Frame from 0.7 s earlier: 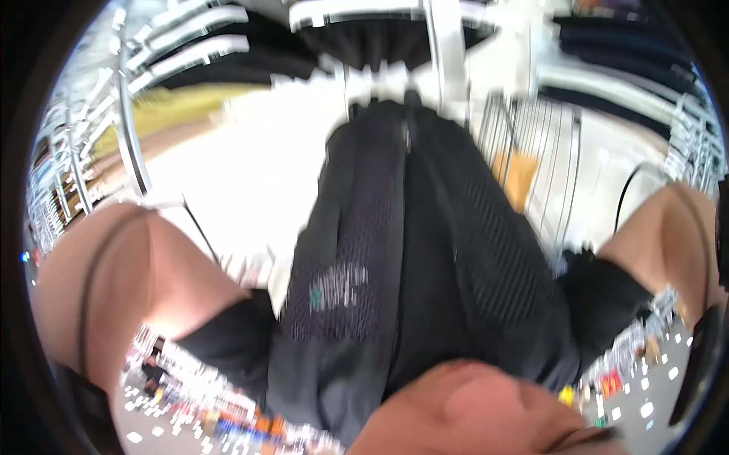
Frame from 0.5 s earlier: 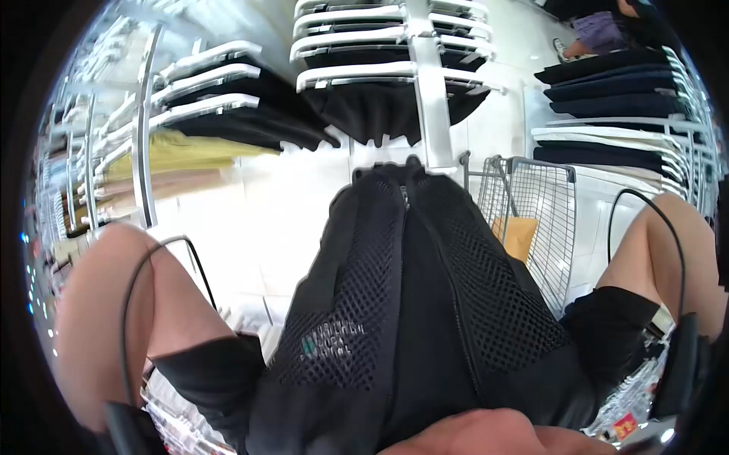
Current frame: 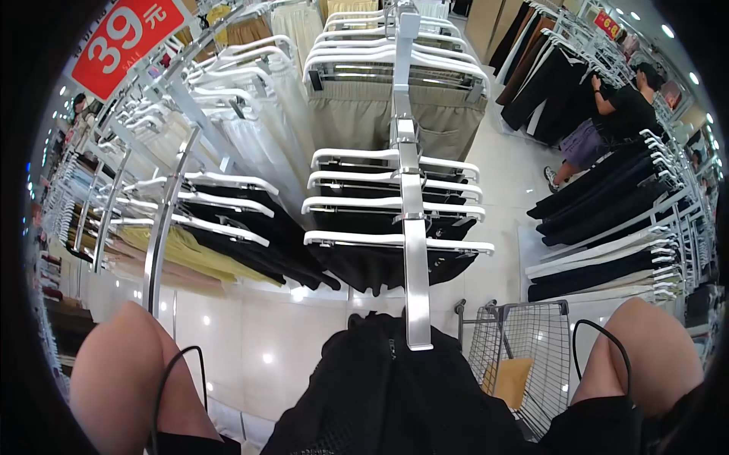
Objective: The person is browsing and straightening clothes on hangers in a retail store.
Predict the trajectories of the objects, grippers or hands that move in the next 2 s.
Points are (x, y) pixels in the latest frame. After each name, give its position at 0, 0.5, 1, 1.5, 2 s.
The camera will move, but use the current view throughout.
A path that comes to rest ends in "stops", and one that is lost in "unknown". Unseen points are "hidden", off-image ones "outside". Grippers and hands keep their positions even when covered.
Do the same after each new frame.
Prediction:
white clip hanger with black garment: (391, 253) (391, 253) (360, 233) (357, 243) (358, 254)

